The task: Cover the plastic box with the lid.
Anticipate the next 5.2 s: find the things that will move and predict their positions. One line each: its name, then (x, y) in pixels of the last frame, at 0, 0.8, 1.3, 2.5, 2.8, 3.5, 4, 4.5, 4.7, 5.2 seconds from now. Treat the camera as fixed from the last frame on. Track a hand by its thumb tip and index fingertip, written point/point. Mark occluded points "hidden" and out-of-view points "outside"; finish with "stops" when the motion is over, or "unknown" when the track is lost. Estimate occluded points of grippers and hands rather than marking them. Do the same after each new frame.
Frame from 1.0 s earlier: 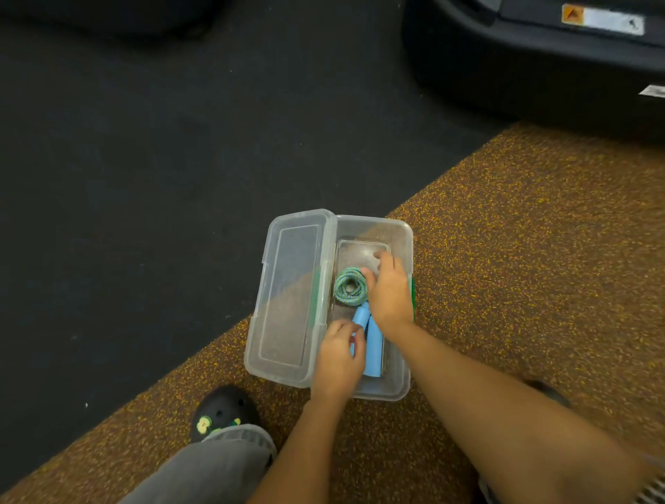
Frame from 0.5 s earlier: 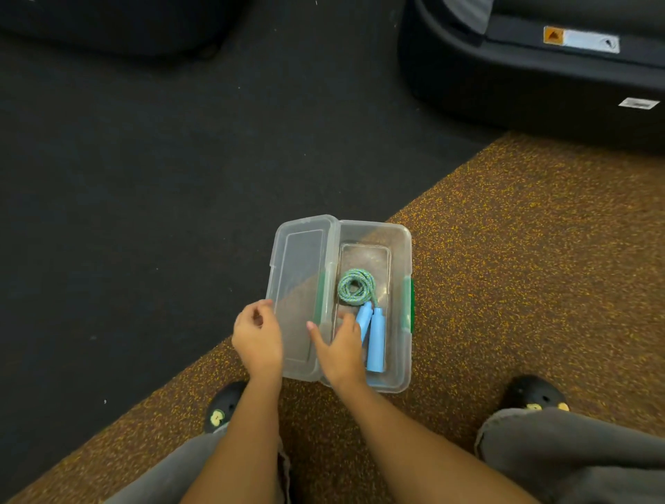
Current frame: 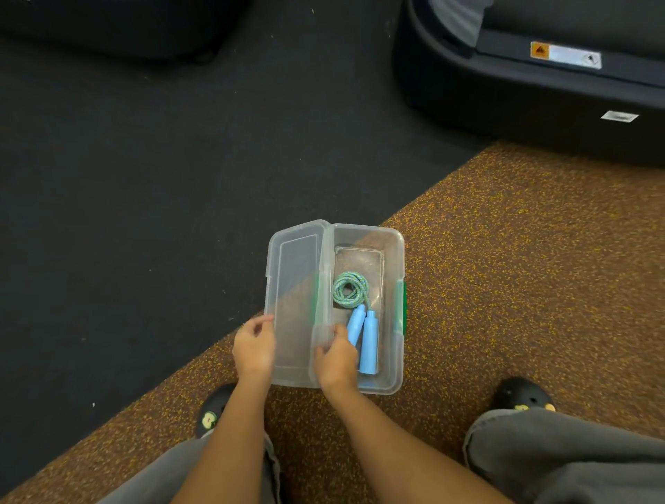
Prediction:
clear plastic lid: (298, 304) (367, 302) (361, 302) stops
left hand: (266, 321)/(273, 316) (323, 319)/(326, 305) (317, 315)/(318, 295) (319, 319)/(309, 310) (386, 342)/(347, 312) (389, 356)/(359, 298) (319, 302)/(314, 313) (317, 296)/(318, 295) (318, 297)/(320, 295) (322, 296)/(312, 295)
right hand: (326, 344)/(331, 329) (404, 351)/(415, 333) (399, 344)/(407, 326) (399, 346)/(405, 336) (382, 274)/(401, 246) (372, 272)/(380, 239) (404, 291)/(402, 310) (404, 300)/(397, 303) (401, 303)/(396, 305) (394, 299)/(395, 300)

